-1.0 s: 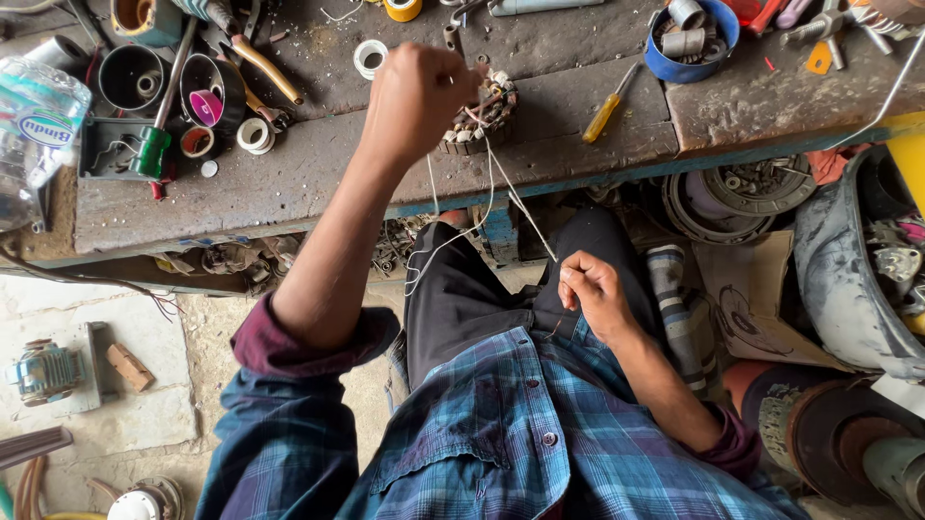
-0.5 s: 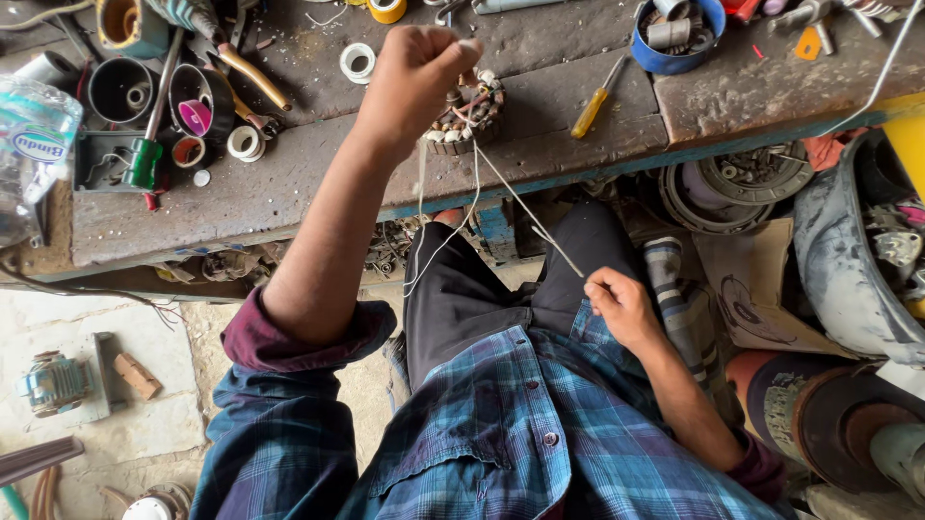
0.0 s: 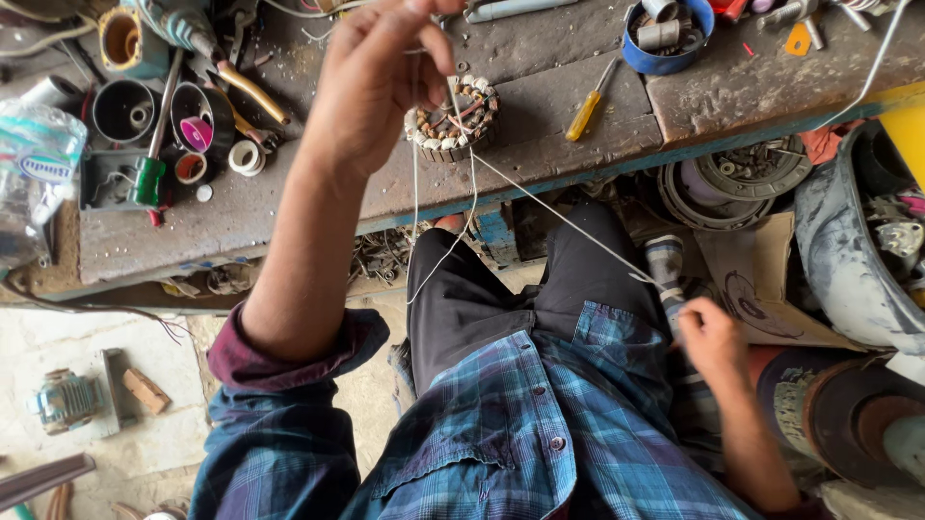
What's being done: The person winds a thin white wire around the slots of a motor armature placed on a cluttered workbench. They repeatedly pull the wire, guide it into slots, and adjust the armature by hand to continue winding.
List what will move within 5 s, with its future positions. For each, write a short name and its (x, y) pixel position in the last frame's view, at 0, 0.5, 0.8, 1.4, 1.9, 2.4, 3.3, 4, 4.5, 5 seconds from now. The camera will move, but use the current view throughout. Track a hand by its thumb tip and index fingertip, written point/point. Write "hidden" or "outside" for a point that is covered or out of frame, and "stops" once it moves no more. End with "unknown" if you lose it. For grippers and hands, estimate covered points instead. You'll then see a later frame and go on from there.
round motor armature with shaft: (451, 118) (451, 118) (451, 118) (459, 129) (446, 145) (441, 152) stops
thin white wire: (528, 194) (541, 184) (525, 174) (500, 179) (493, 189) (496, 183) (522, 205) (546, 213) (547, 211) (519, 201)
left hand: outside/(447, 12) outside/(283, 30) outside/(333, 0) (476, 173)/(463, 130) (450, 197)/(444, 161) (441, 208)/(438, 169) (351, 11)/outside outside (459, 90)/outside (339, 178)/(343, 157)
right hand: (682, 311)/(683, 310) (759, 331)/(775, 340) (648, 230)/(656, 225) (508, 166)/(512, 132) (507, 174)/(502, 177) (559, 206)/(551, 211) (623, 264)/(614, 266) (758, 337)/(763, 338) (575, 237)/(587, 211) (590, 250)/(581, 256)

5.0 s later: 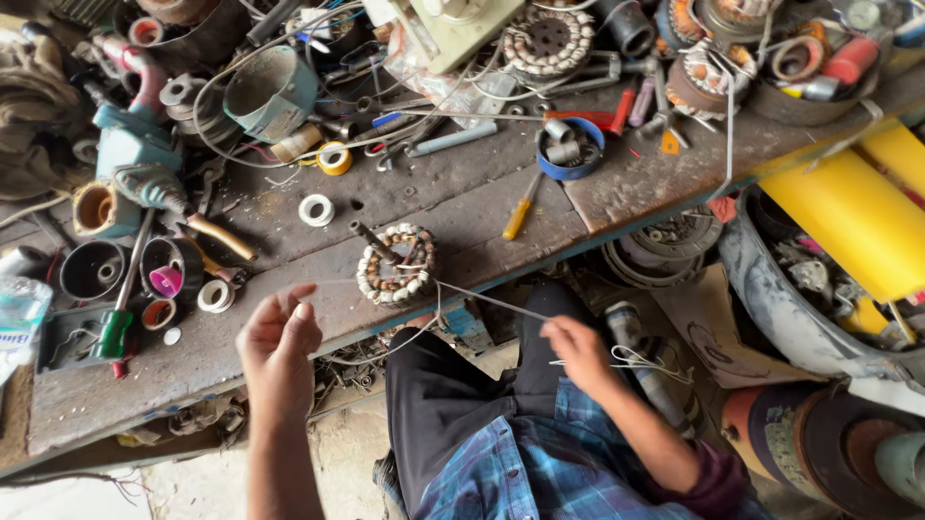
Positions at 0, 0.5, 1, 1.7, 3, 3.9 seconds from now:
thin white wire: (477, 296) (498, 299) (432, 324) (437, 307) (481, 310) (516, 314)
left hand: (311, 301)/(314, 281) (318, 281)/(314, 274) (317, 290)/(313, 299) (320, 294)/(316, 305) (400, 247)/(372, 180) (421, 257)/(400, 227)
right hand: (551, 330)/(544, 336) (582, 321)/(589, 310) (451, 307)/(454, 275) (450, 327)/(443, 329) (536, 342)/(542, 364) (659, 360)/(660, 376)

